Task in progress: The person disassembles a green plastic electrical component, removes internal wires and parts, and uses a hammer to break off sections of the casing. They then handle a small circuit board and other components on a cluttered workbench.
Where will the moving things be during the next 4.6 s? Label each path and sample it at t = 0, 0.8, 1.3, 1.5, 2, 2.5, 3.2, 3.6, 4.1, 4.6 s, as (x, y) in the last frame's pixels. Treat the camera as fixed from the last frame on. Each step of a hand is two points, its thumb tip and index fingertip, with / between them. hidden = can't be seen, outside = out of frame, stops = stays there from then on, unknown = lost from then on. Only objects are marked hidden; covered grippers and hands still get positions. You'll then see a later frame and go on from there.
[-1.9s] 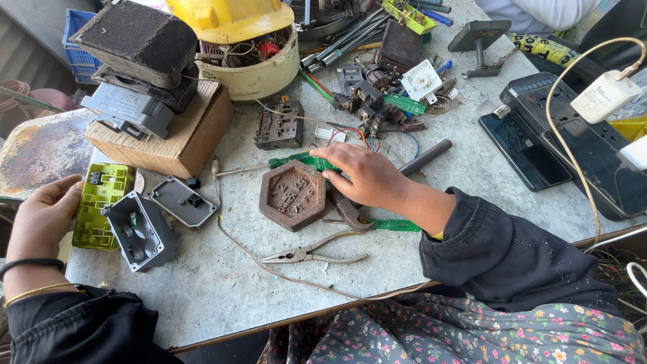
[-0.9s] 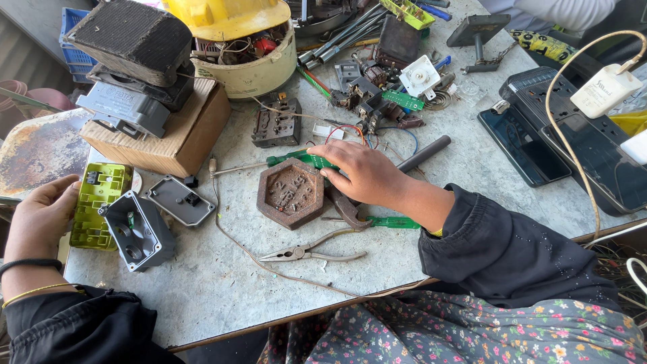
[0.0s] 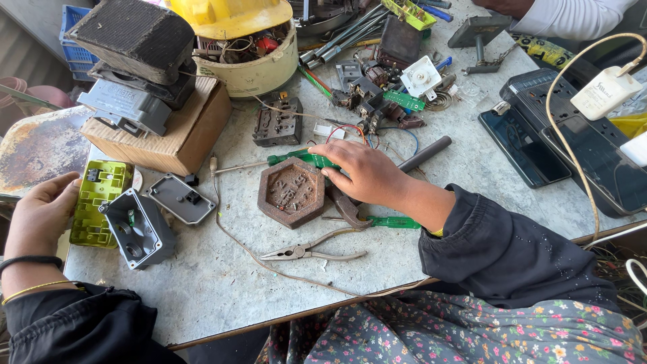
small green circuit board: (322, 161) (322, 160) (323, 160) (324, 161) (334, 153) (333, 154) (331, 79) stops
long green-handled screwdriver: (285, 158) (285, 158) (285, 158) (285, 158) (285, 158) (285, 158) (285, 158) (285, 158) (285, 158) (299, 152)
right hand: (324, 173)/(311, 148) (325, 173)/(312, 148) (325, 173)/(311, 150) (326, 173)/(312, 149) (332, 158)/(322, 139) (331, 163)/(320, 157) (331, 116)/(321, 103) (294, 145)/(280, 128) (298, 144)/(279, 124) (306, 159)/(296, 148)

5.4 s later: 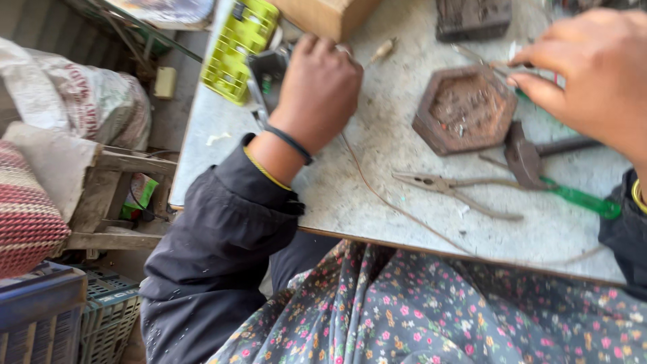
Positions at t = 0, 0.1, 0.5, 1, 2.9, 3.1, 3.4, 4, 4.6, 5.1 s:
dusty black box-shaped speaker: outside outside outside outside outside outside outside outside (473, 3) outside
long beige cable with plug: (376, 194) (379, 190) (401, 221) hidden hidden outside outside outside outside outside
long green-handled screwdriver: (526, 86) (541, 89) (542, 93) stops
rusty hexagonal iron weight: (465, 109) (465, 109) (465, 109) (465, 109) (465, 109) (465, 109) (481, 125) (478, 164) (482, 179) (482, 179)
white connector with coloured wires: (542, 44) (542, 44) (542, 44) (542, 44) hidden (612, 80) (619, 85) (609, 83) (596, 83) (581, 90)
left hand: (348, 80)/(345, 77) (360, 70)/(357, 63) (449, 130)/(453, 115) (469, 161)/(500, 131) (590, 148)/(615, 122) (586, 147)/(594, 100) (569, 152)/(554, 103) (532, 188)/(517, 168) outside (452, 2)/outside
right hand: (515, 84)/(529, 68) (511, 91)/(523, 68) (506, 133)/(516, 87) unknown

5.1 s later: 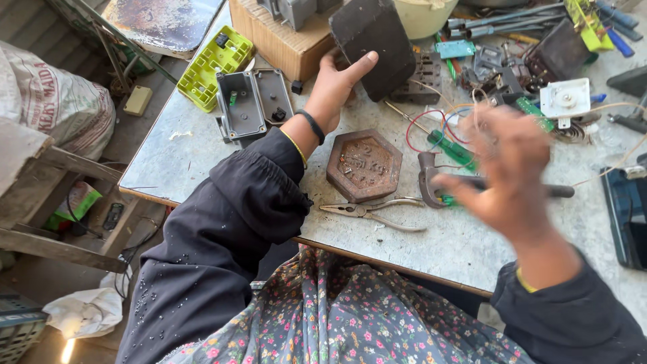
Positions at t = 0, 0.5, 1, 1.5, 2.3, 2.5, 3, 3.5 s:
dusty black box-shaped speaker: (372, 45) (420, 49) (448, 98) (442, 151) (471, 130) (433, 125) (414, 117) (409, 96)
long beige cable with plug: (602, 106) (602, 106) (578, 93) (584, 90) hidden hidden hidden hidden
left hand: (371, 59)/(347, 51) (383, 83)/(384, 30) (402, 117)/(439, 111) (412, 120)/(445, 91) (434, 188)/(448, 88) (442, 159)/(435, 95) (427, 116)/(407, 66) (421, 114)/(401, 22)
right hand: (435, 183)/(466, 123) (369, 207)/(379, 139) (493, 149)/(482, 119) (488, 150)/(484, 105) (478, 137)/(495, 100) unknown

